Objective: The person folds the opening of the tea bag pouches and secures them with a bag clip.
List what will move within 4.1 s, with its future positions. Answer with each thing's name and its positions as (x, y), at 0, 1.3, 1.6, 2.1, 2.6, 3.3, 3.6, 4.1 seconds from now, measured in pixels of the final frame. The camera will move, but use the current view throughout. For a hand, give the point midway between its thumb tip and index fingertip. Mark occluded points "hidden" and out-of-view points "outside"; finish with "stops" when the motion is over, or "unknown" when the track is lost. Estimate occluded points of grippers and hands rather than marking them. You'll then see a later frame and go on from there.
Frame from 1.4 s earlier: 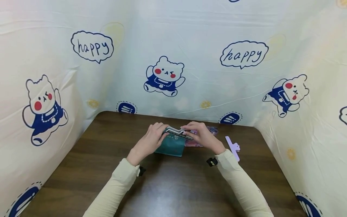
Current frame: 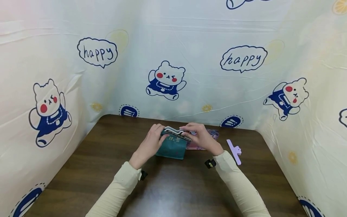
teal tea pouch: (171, 146) (172, 147) (171, 147) (171, 147) (170, 144) (168, 138) stops
white bag clip: (178, 133) (177, 135) (175, 134) (171, 134) (171, 130) (170, 122) (170, 121) (171, 124)
left hand: (163, 134) (164, 135) (164, 135) (164, 135) (163, 130) (162, 122) stops
right hand: (176, 132) (170, 137) (168, 136) (168, 136) (167, 132) (165, 124) stops

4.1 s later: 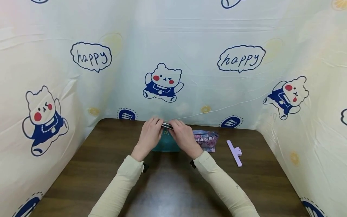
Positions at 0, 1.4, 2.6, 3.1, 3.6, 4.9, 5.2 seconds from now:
purple patterned tea pouch: (203, 140) (206, 141) (203, 141) (204, 142) (205, 146) (188, 156) (188, 156)
left hand: (159, 126) (196, 136) (194, 136) (196, 135) (198, 137) (180, 147) (181, 147)
right hand: (162, 127) (200, 131) (201, 133) (202, 132) (204, 135) (184, 146) (188, 148)

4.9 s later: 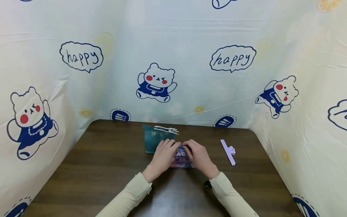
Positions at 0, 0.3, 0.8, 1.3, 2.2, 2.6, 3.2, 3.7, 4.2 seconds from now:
left hand: (174, 147) (174, 147) (180, 149) (182, 148) (183, 149) (183, 149) (176, 149) (171, 149) (172, 149)
right hand: (178, 147) (182, 148) (185, 149) (184, 151) (185, 150) (185, 150) (185, 149) (185, 152) (184, 157)

